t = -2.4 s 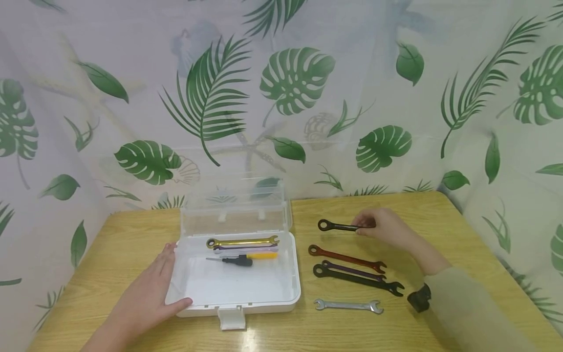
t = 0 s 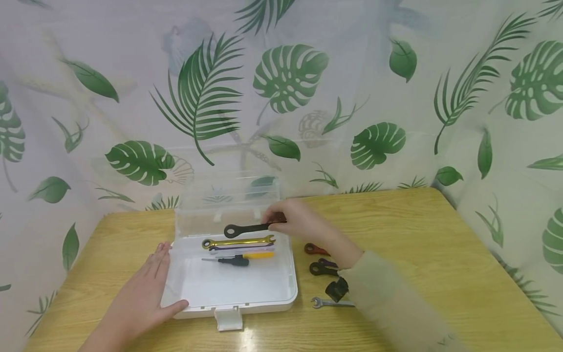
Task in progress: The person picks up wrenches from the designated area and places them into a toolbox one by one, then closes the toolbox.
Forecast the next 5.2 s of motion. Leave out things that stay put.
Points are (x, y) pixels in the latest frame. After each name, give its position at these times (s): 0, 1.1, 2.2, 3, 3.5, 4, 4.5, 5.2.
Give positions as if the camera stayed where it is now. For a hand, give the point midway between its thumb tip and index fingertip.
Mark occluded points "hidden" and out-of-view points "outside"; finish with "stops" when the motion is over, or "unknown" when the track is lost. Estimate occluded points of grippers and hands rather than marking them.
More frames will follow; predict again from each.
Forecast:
black ratchet wrench: (261, 227) (233, 229) (231, 236) (236, 234) stops
right hand: (277, 223) (249, 225) (245, 230) (254, 224) (272, 221) (290, 220) (310, 222) (334, 230)

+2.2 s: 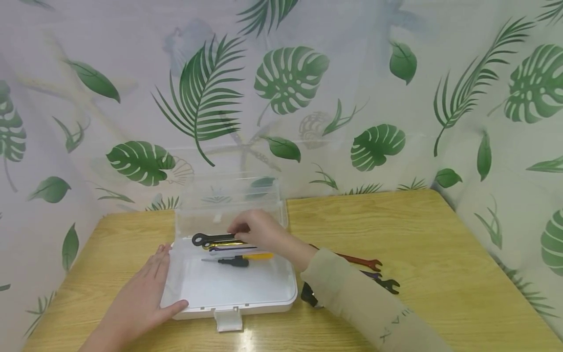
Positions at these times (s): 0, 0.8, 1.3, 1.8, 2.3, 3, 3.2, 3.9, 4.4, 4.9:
right hand: (245, 230) (254, 225) (272, 221) (290, 221) (310, 223) (334, 231) (339, 234) (343, 243) (343, 248) (341, 250)

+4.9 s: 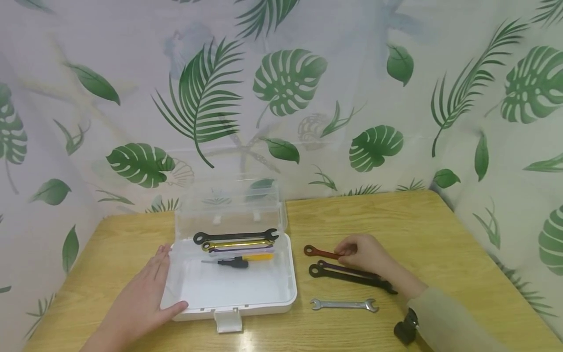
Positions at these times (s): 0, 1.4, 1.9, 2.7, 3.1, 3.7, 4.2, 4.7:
red ratchet wrench: (343, 257) (342, 251) (338, 231) (321, 211) (311, 213) (286, 220) (259, 231) (240, 235)
right hand: (340, 251) (340, 247) (337, 227) (323, 210) (315, 211) (293, 218) (269, 227) (250, 231)

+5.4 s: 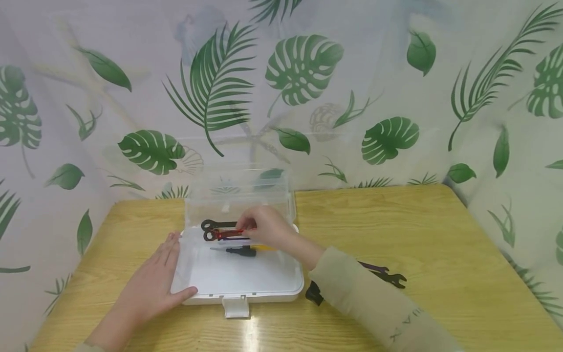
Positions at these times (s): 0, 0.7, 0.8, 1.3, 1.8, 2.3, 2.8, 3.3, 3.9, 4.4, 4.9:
right hand: (253, 228) (255, 223) (258, 222) (277, 217) (301, 211) (322, 211) (337, 218) (345, 228) (355, 239) (357, 247) (356, 252)

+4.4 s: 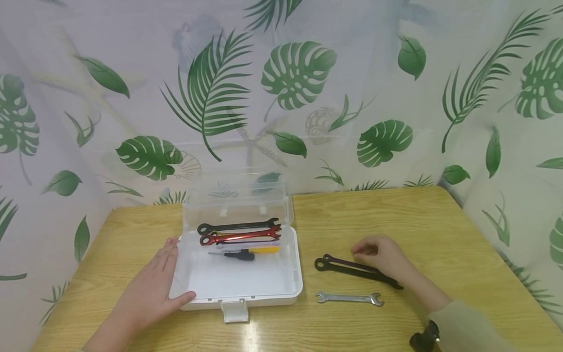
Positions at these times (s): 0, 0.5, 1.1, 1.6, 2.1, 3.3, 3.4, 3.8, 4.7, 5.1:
small purple ratchet wrench: (355, 264) (356, 264) (357, 261) (355, 260) (353, 260) (338, 240) (335, 238) (321, 229) (279, 224) (262, 228)
right hand: (355, 249) (354, 254) (353, 256) (354, 257) (355, 256) (343, 237) (340, 235) (328, 228) (291, 223) (276, 225)

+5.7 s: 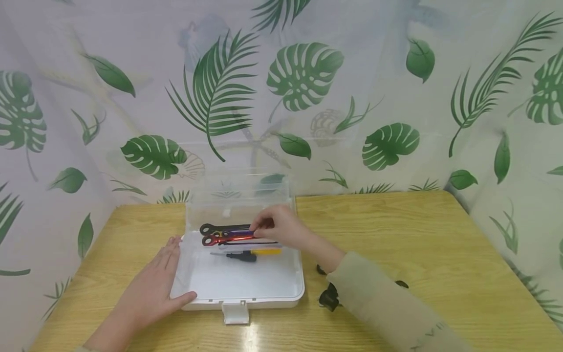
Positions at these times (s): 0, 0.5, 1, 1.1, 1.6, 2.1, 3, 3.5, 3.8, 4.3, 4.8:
right hand: (265, 228) (260, 231) (259, 233) (258, 233) (258, 233) (262, 232) (293, 229) (311, 225) (322, 228) (340, 235) (351, 246)

